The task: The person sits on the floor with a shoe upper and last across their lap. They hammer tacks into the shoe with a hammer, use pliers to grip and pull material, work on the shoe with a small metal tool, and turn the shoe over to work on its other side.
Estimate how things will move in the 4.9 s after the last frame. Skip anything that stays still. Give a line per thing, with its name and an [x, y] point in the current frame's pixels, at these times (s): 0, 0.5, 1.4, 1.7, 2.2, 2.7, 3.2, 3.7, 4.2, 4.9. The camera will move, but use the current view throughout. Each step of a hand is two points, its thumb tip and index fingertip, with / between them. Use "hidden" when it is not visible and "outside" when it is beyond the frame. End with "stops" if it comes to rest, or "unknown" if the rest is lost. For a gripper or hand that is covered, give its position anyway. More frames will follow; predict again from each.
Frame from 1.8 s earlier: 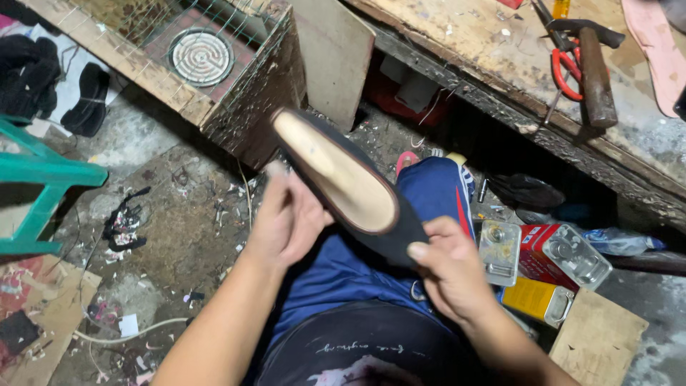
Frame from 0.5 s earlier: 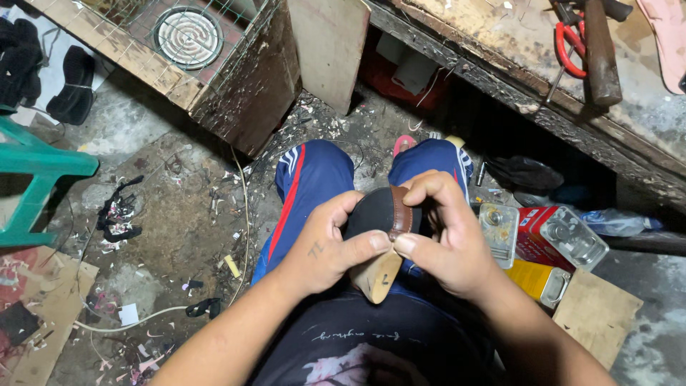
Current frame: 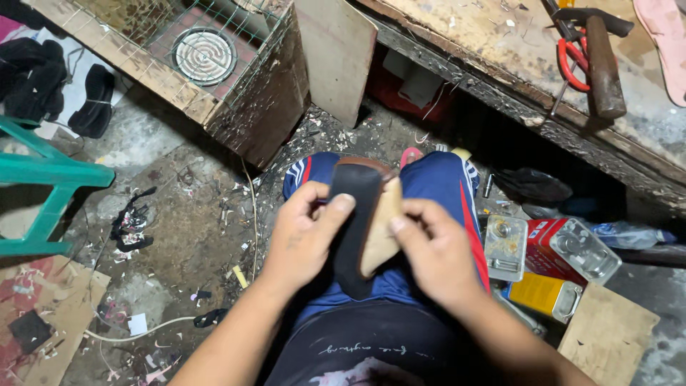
black shoe upper on a last: [364, 223] [349, 236] [373, 248] [381, 242] [342, 211] [316, 207] [312, 177] [305, 170] [324, 170] [339, 167]
thin metal rod tool: [561, 94] [561, 94] [561, 94] [561, 94] [561, 94] [558, 85] [464, 166] [359, 189] [375, 191] [385, 197]
left hand: [345, 204]/[347, 197] [354, 202]/[355, 152] [391, 231]/[383, 163] [399, 239]/[389, 169] [349, 195]/[333, 130] [315, 199]/[291, 134] [317, 182]/[281, 106] [312, 174]/[272, 102] [332, 192]/[303, 108] [357, 181]/[316, 101]
right hand: [394, 225]/[391, 211] [386, 196]/[379, 176] [397, 198]/[395, 187] [406, 198]/[407, 198] [458, 159]/[466, 138] [543, 71]/[533, 81] [422, 223]/[407, 216] [394, 230]/[377, 224] [406, 219]/[377, 213] [413, 235]/[394, 198]

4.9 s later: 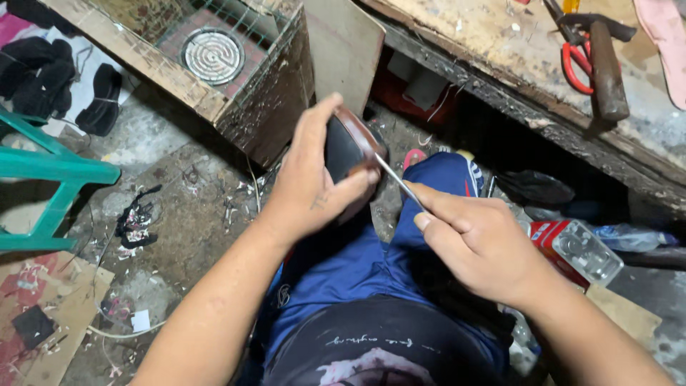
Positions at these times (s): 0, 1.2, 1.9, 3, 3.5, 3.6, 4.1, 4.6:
black shoe upper on a last: [352, 155] [374, 230] [339, 172] [415, 214] [443, 227] [436, 193] [388, 145] [398, 189]
grey-handled pliers: [462, 295] [462, 295] [462, 295] [473, 280] [513, 294] [501, 257] [442, 195] [487, 294]
thin metal rod tool: [399, 181] [533, 152] [584, 53] [590, 89] stops
left hand: [368, 170]/[331, 90] [382, 253]/[381, 193] [371, 193]/[328, 113] [412, 231]/[421, 166] [434, 247]/[465, 182] [431, 211]/[449, 139] [386, 133]/[396, 62] [393, 203]/[418, 150]
right hand: [423, 222]/[404, 187] [513, 193]/[492, 175] [550, 97]/[564, 75] [454, 282]/[439, 266] [471, 284]/[479, 266] [457, 250]/[464, 223] [417, 183]/[408, 172] [440, 233]/[415, 222]

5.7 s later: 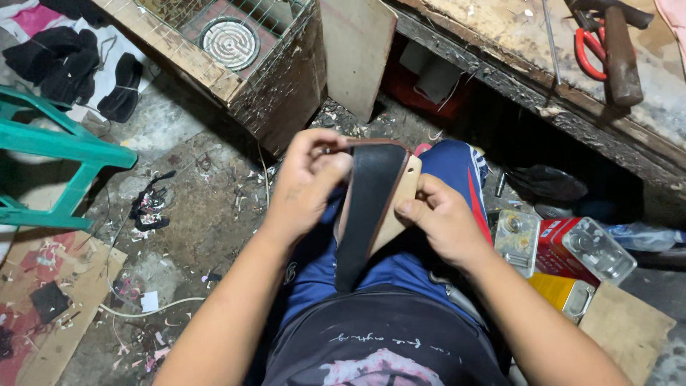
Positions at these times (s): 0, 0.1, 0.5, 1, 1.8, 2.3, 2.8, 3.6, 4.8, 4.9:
black shoe upper on a last: [373, 206] [370, 205] [369, 212] [381, 216] [376, 185] [383, 180] [393, 177] [391, 181] [401, 176] [402, 174]
grey-handled pliers: [459, 298] [459, 298] [459, 298] [459, 298] [459, 298] [459, 298] [459, 287] [400, 237] [383, 222] [383, 220]
left hand: [342, 159]/[341, 138] [334, 168]/[350, 161] [361, 202]/[377, 172] [382, 220]/[392, 192] [299, 178]/[328, 194] [354, 195]/[350, 167] [352, 196]/[353, 170] [350, 213]/[365, 185] [359, 200]/[361, 166] [365, 191]/[365, 159]
right hand: [401, 201]/[392, 188] [393, 205]/[397, 198] [409, 191]/[402, 157] [407, 194]/[400, 167] [423, 255]/[411, 196] [419, 191]/[424, 168] [437, 300]/[465, 258] [395, 255]/[386, 217] [384, 233]/[394, 225] [384, 231]/[396, 224]

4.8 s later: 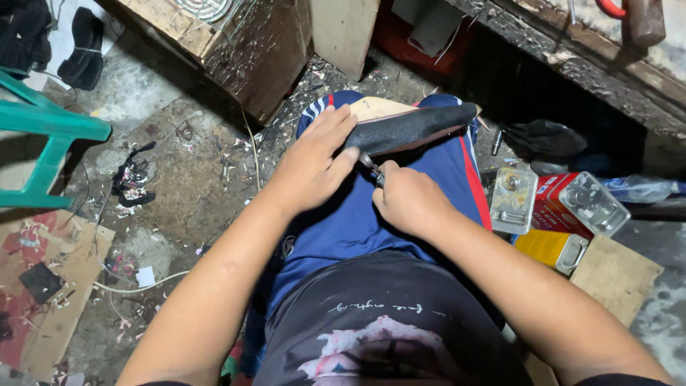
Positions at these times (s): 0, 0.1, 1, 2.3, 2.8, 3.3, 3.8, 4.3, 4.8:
black shoe upper on a last: [399, 127] [399, 124] [407, 129] [431, 119] [434, 120] [436, 119] [439, 125] [417, 139] [417, 138]
grey-handled pliers: [379, 178] [380, 176] [427, 165] [444, 156] [446, 159] [449, 159] [462, 238] stops
wooden-handled hammer: [645, 15] [645, 15] [645, 15] [645, 15] [645, 15] [645, 15] outside outside [540, 98]
left hand: [353, 155]/[354, 116] [360, 145]/[358, 110] [367, 155]/[370, 113] [418, 127]/[421, 97] [420, 139]/[416, 106] [434, 129]/[414, 113] [433, 151]/[423, 108] [411, 146]/[415, 138] [405, 146]/[411, 118]
right hand: [381, 191]/[391, 182] [380, 189]/[393, 181] [427, 175]/[436, 157] [438, 171]/[442, 146] [455, 172]/[457, 151] [460, 177]/[462, 156] [603, 23]/outside [580, 115]/[583, 91] [468, 168]/[485, 154]

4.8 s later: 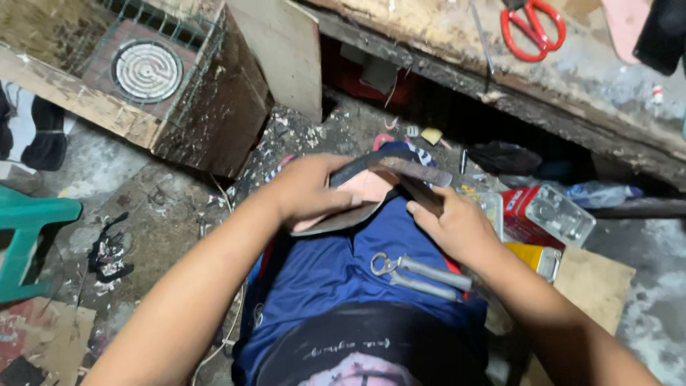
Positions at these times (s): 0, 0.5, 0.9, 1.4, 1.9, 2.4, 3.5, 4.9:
black shoe upper on a last: [359, 191] [354, 193] [354, 190] [348, 210] [441, 258] [418, 253] [368, 198] [399, 174]
grey-handled pliers: [418, 276] [418, 276] [418, 276] [418, 276] hidden hidden [421, 220] [411, 208]
wooden-handled hammer: [418, 184] [374, 210] [371, 199] [546, 42] [548, 72] stops
left hand: [348, 202]/[353, 172] [310, 217]/[321, 178] [312, 217]/[324, 182] [310, 253]/[303, 205] [433, 320]/[420, 263] [416, 266]/[403, 201] [382, 214]/[386, 180] [402, 185]/[394, 148]
right hand: [411, 209]/[427, 192] [375, 225]/[392, 209] [371, 231]/[380, 207] [535, 75]/[565, 48] [432, 181]/[424, 188] [404, 192]/[397, 195] [419, 237]/[426, 205] [423, 231]/[429, 208]

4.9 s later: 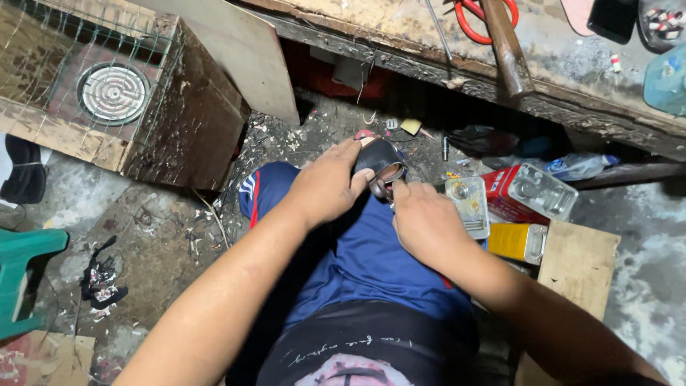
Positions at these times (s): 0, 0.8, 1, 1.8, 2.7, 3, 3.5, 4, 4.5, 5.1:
black shoe upper on a last: [370, 163] [309, 186] [288, 180] [293, 190] [303, 192] [305, 185] [305, 183] [310, 177] [316, 172] [319, 168]
grey-handled pliers: [388, 195] [367, 249] [330, 247] [301, 231] [315, 231] [316, 226] [318, 219] [325, 213] [338, 199] [339, 195]
left hand: [373, 173]/[362, 137] [284, 230]/[273, 194] [271, 221]/[259, 179] [267, 233]/[267, 190] [284, 230]/[290, 197] [291, 214]/[293, 182] [296, 209]/[298, 176] [304, 204]/[301, 166] [309, 197]/[301, 162] [311, 190]/[299, 160]
right hand: [399, 216]/[403, 193] [356, 262]/[347, 232] [317, 253]/[320, 248] [305, 238]/[301, 217] [336, 240]/[338, 228] [338, 234]/[338, 224] [343, 227]/[344, 219] [349, 217]/[352, 209] [357, 204]/[360, 194] [360, 202]/[363, 193]

